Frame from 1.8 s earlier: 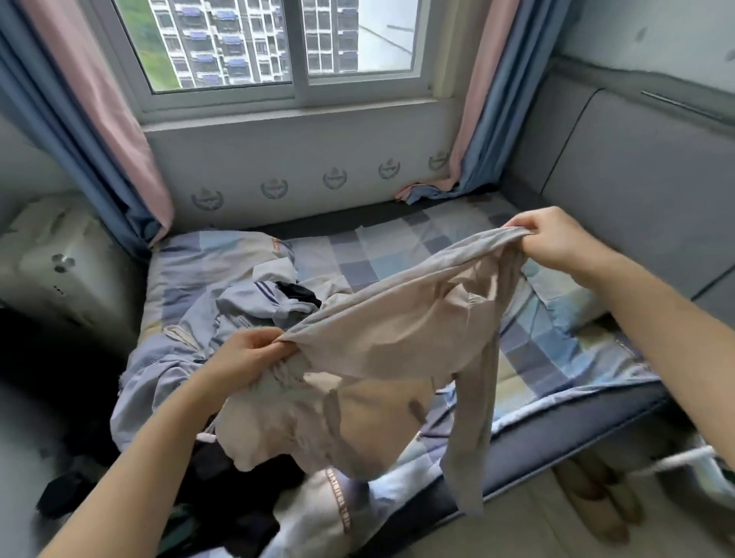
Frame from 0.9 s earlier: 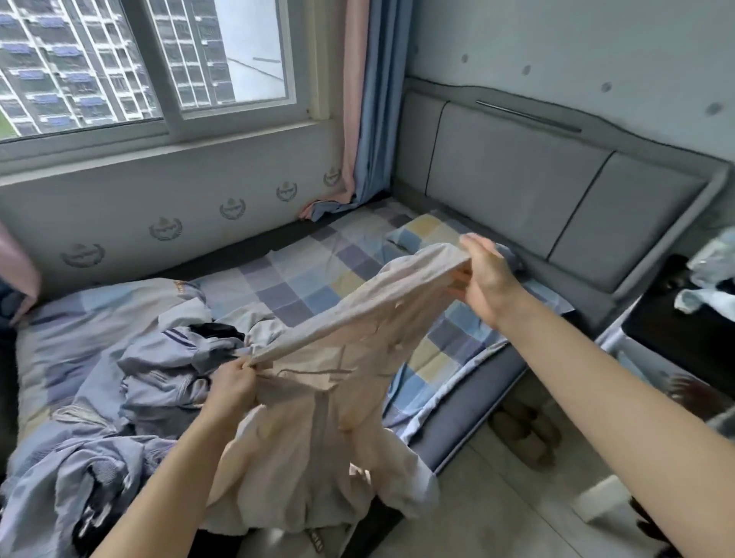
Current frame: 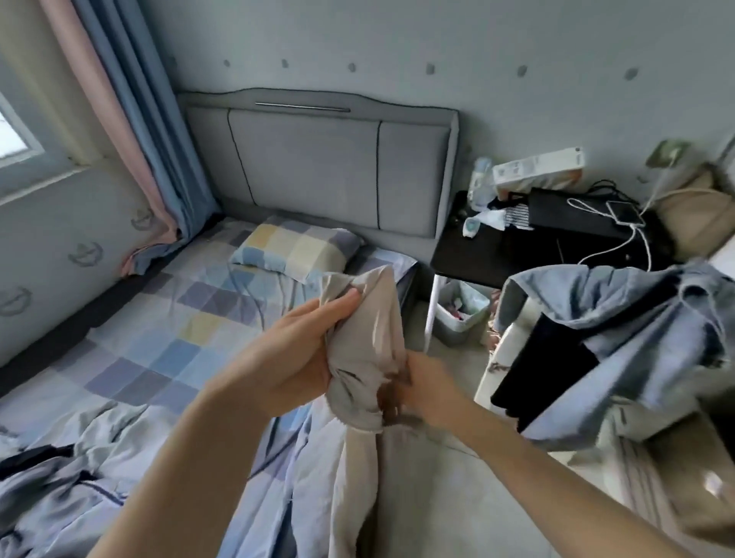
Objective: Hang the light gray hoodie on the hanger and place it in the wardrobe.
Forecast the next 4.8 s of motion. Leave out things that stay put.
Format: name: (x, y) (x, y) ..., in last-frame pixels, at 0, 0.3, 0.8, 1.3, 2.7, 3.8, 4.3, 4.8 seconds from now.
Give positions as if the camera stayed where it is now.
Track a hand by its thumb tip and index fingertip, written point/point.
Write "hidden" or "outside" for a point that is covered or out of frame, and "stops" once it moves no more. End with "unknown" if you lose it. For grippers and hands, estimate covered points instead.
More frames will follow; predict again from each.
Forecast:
light gray hoodie: (356, 397) (561, 386) outside outside outside outside outside outside
left hand: (359, 297)/(385, 304) (533, 381)/(480, 361) outside outside outside unknown
right hand: (385, 375)/(382, 371) (631, 311)/(608, 323) outside outside outside unknown

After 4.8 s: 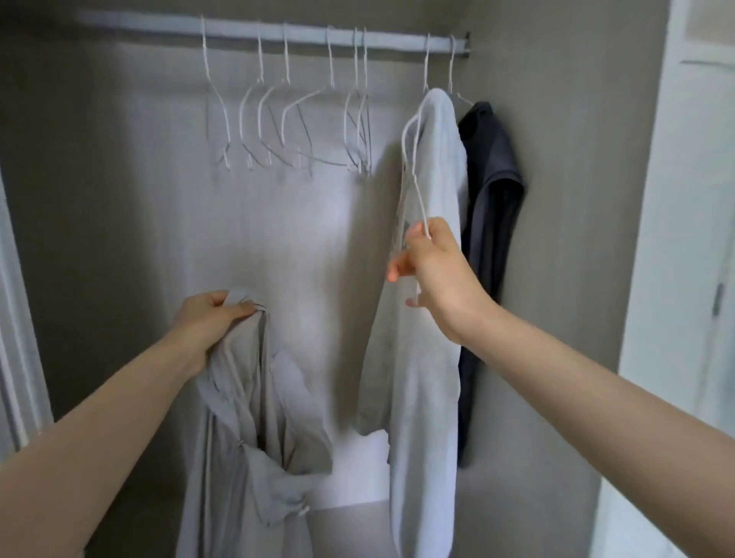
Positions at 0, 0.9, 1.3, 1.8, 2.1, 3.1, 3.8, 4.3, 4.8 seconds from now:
light gray hoodie: (253, 437) (254, 485) (291, 492) (327, 474) (331, 485) (351, 487) (338, 483) (343, 493) (404, 463)
white wire hanger: (420, 224) (455, 283) (417, 342) (347, 363) (346, 352) (335, 322) (352, 307) (328, 337) (389, 309)
left hand: (256, 305)/(254, 302) (237, 309)/(231, 328) (265, 295)/(272, 304) (310, 265)/(288, 280) (313, 260)/(293, 282) (334, 260)/(304, 263) (353, 261)/(331, 270) (314, 245)/(294, 265) (262, 276)/(233, 323)
right hand: (412, 225)/(410, 239) (547, 228)/(561, 268) (529, 307)/(553, 357) (428, 396)/(417, 409) (368, 504)/(346, 458) (370, 306)/(392, 268) (362, 258)/(363, 272) (374, 301)/(377, 371) (431, 279)/(425, 296)

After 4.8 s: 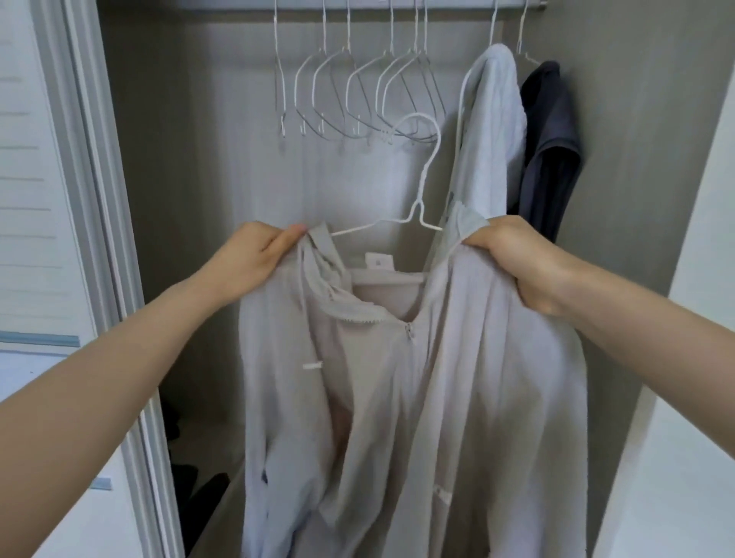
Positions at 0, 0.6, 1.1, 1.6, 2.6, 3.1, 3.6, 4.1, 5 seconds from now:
light gray hoodie: (408, 403) (406, 392) (384, 353) (453, 307) (397, 232) (414, 226) (411, 272) (426, 262) hidden
white wire hanger: (408, 265) (412, 276) (382, 235) (440, 183) (453, 64) (448, 86) (454, 72) (454, 72) hidden
left hand: (302, 227)/(276, 266) (306, 226)/(299, 252) (315, 211)/(320, 220) (380, 188)/(389, 176) (374, 207)/(386, 198) (401, 224)/(407, 216) (394, 265)/(398, 249) (363, 356)/(373, 333) unknown
right hand: (453, 241)/(448, 258) (462, 254)/(457, 267) (472, 247)/(484, 264) (531, 149)/(513, 180) (446, 31)/(437, 47) (441, 74)/(442, 79) (420, 164)/(425, 128) (382, 302)/(380, 270) unknown

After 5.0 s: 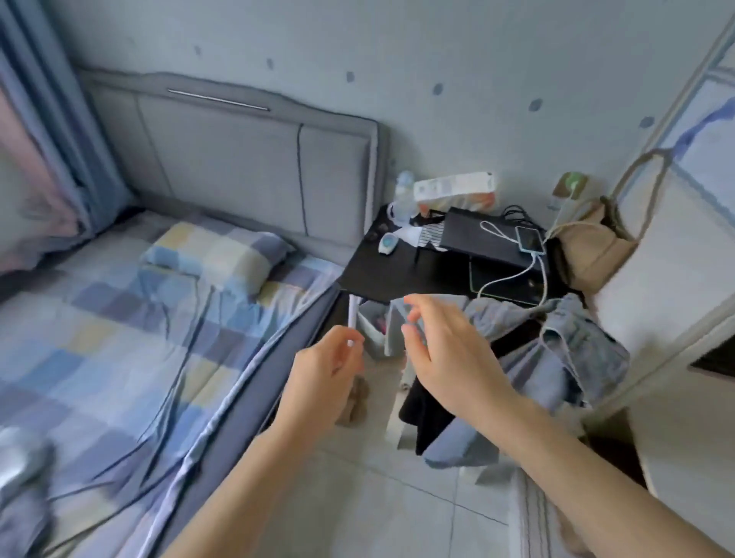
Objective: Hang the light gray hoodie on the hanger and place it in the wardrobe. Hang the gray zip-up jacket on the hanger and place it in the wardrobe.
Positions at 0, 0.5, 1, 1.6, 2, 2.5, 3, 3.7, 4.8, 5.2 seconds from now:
gray zip-up jacket with navy stripes: hidden outside outside outside outside outside outside outside (396, 494) (588, 526)
left hand: (356, 347)/(365, 351) outside outside outside outside outside outside outside (370, 453)/(339, 386) (486, 448)/(487, 429)
right hand: (405, 324)/(404, 300) outside outside outside outside outside outside outside (473, 424)/(441, 443) (713, 473)/(658, 473)

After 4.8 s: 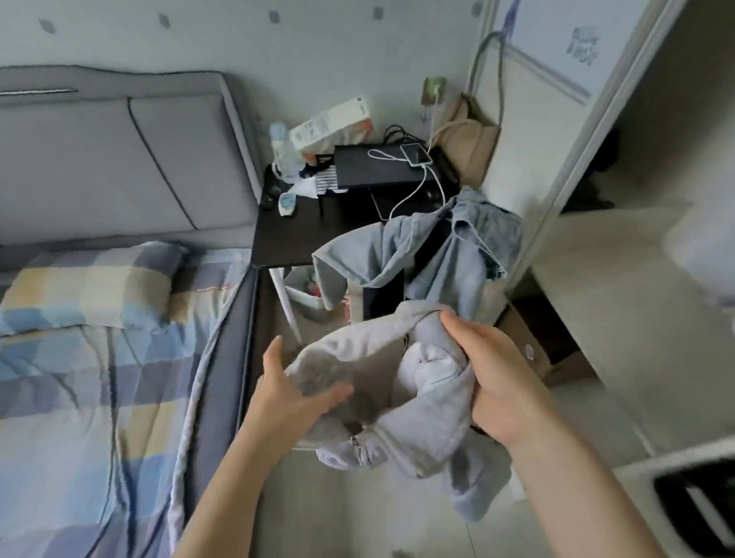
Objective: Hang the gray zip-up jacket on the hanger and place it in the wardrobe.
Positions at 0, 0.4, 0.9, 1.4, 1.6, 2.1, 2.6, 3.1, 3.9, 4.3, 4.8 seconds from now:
gray zip-up jacket with navy stripes: (396, 397) (560, 332) (610, 189) (711, 32) outside outside outside outside outside (671, 52) (695, 57)
left hand: (358, 382)/(303, 342) (452, 334)/(447, 318) (567, 212)/(565, 219) outside outside outside outside outside outside outside outside
right hand: (437, 311)/(417, 339) (617, 263)/(582, 284) outside outside outside outside unknown

